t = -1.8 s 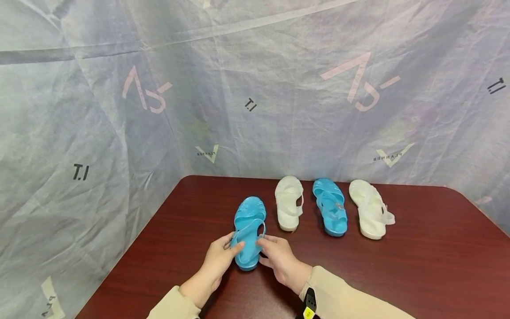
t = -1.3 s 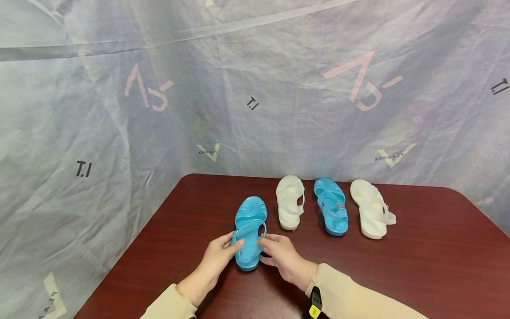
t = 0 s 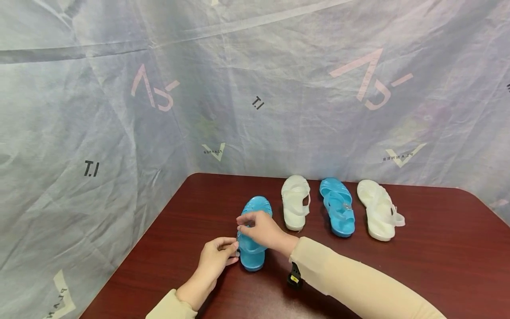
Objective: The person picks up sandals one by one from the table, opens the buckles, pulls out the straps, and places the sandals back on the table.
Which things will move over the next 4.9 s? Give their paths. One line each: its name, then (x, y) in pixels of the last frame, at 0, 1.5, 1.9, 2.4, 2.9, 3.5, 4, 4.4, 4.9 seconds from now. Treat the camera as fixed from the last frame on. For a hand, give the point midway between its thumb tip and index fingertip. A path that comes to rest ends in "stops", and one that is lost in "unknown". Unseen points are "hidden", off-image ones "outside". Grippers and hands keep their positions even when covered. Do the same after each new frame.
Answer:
left hand: (238, 242) (239, 238) (240, 236) (239, 238) (237, 245) (239, 241) (240, 240) (239, 235) (243, 231)
right hand: (237, 224) (243, 236) stops

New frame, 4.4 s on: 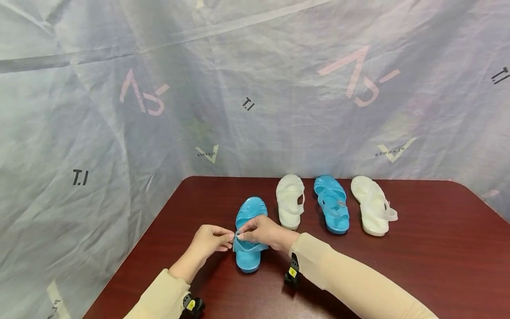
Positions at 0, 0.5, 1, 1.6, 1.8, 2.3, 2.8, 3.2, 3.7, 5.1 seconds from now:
left hand: (234, 237) (238, 232) (240, 228) (243, 226) (244, 225) (245, 224) (236, 230) (236, 230) (238, 226) (240, 234)

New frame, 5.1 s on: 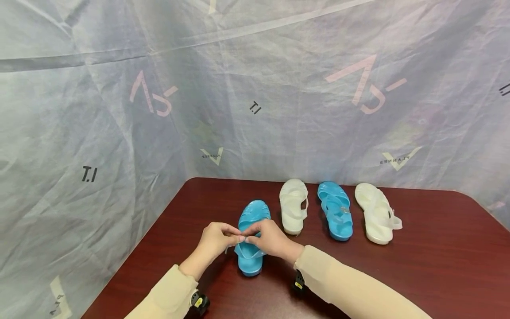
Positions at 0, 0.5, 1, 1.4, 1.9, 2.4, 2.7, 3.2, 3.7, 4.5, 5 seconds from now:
right hand: (243, 238) (246, 237) (247, 238) (250, 237) (254, 237) (246, 235) (246, 236) (247, 239) (249, 238) (259, 237) (276, 228)

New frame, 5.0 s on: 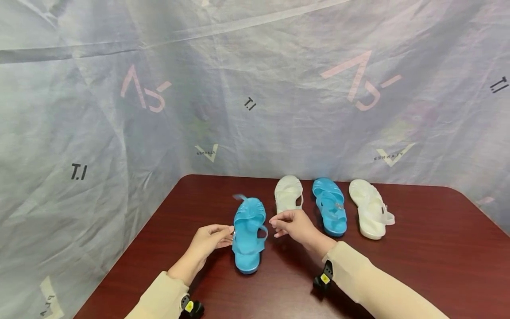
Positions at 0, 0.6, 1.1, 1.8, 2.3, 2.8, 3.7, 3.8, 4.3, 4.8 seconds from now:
blue jelly sandal: (249, 235) (250, 235) (250, 236) (250, 235) (250, 233) (251, 230) (251, 225) (252, 225) (252, 222) (252, 220)
left hand: (233, 232) (235, 251) (238, 255) (237, 255) (237, 252) (238, 248) (239, 242) (239, 241) (239, 237) (240, 234)
right hand: (271, 225) (268, 243) (261, 253) (259, 256) (259, 253) (260, 250) (260, 244) (260, 244) (260, 240) (260, 237)

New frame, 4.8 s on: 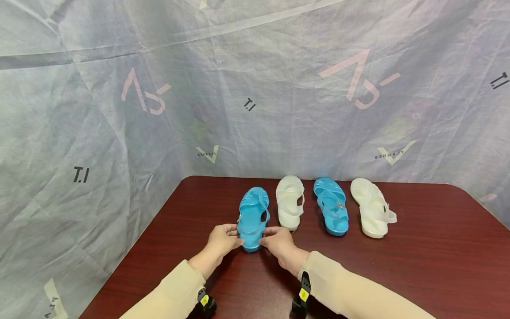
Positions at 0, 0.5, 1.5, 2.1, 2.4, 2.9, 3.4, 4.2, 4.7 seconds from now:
blue jelly sandal: (253, 220) (254, 218) (254, 215) (254, 214) (254, 215) (254, 215) (253, 215) (254, 213) (254, 208)
left hand: (241, 234) (242, 232) (243, 229) (243, 230) (243, 229) (243, 229) (243, 229) (243, 227) (243, 223)

